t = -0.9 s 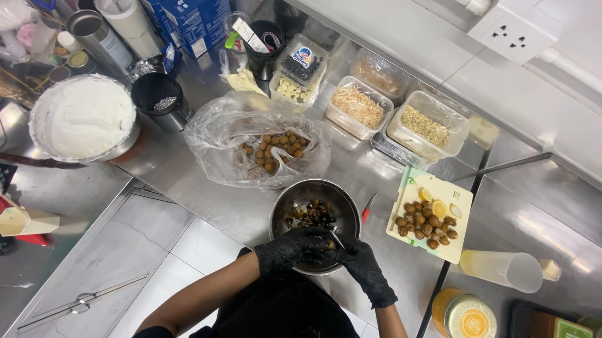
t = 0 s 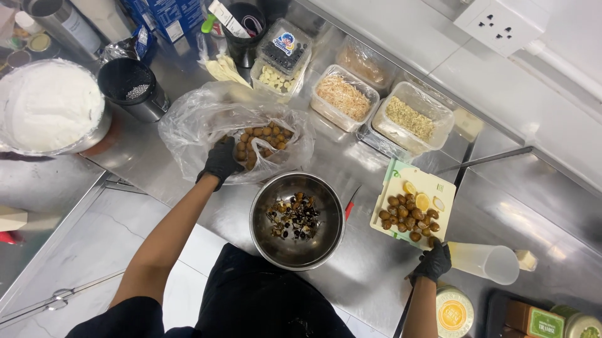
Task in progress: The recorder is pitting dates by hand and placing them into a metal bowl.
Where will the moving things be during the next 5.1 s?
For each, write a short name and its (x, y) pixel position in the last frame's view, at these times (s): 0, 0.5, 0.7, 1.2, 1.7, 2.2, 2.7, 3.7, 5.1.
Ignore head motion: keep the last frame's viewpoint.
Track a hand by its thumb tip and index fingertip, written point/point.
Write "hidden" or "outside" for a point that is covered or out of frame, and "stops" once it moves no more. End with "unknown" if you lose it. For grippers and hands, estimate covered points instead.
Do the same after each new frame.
small metal pitting tool: (407, 242) (448, 243) (423, 220) (314, 213) (310, 218) (320, 220) (321, 235) (320, 234) hidden
small round brown fruit: hidden hidden hidden (274, 164) (300, 210) (311, 217) (302, 201) (315, 226) (318, 220)
left hand: (242, 169)/(233, 140) (221, 157)/(219, 150) (235, 165)/(234, 156) (279, 176)/(278, 154) (294, 223)/(306, 199) (307, 228)/(313, 207) (303, 211)/(309, 188) (308, 235)/(318, 217) (315, 231)/(323, 212)
right hand: (436, 239)/(437, 237) (437, 244)/(448, 237) (414, 225)/(427, 214) (316, 226)/(314, 208) (319, 242)/(313, 221) (320, 234)/(317, 226) (313, 257)/(321, 228) (322, 247)/(316, 238) (323, 243)/(327, 226)

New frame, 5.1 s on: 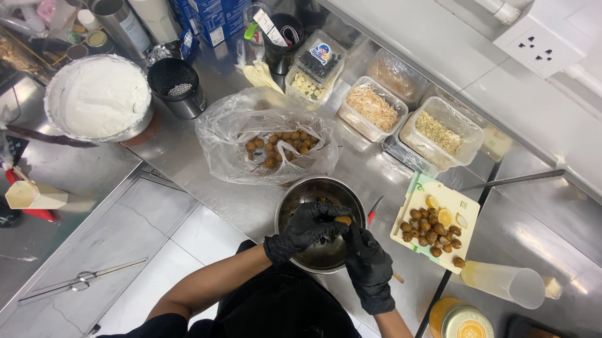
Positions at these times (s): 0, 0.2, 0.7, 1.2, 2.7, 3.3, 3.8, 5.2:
small metal pitting tool: hidden hidden (338, 231) (397, 231) (403, 235) (392, 229) (395, 234) (335, 229)
small round brown fruit: (343, 221) (335, 215) (330, 212) (393, 231) (401, 221) stops
left hand: (340, 231)/(348, 213) (332, 218)/(338, 211) (323, 211)/(331, 206) (327, 236)/(332, 223) (312, 183)/(317, 177) (294, 176)/(298, 153) (294, 161)/(289, 150) (327, 233)/(334, 209)
right hand: (346, 244)/(352, 226) (343, 244)/(343, 226) (336, 241)/(341, 233) (382, 235)/(396, 225) (397, 238)/(402, 229) (386, 233)/(391, 224) (387, 238)/(392, 229) (333, 247)/(331, 231)

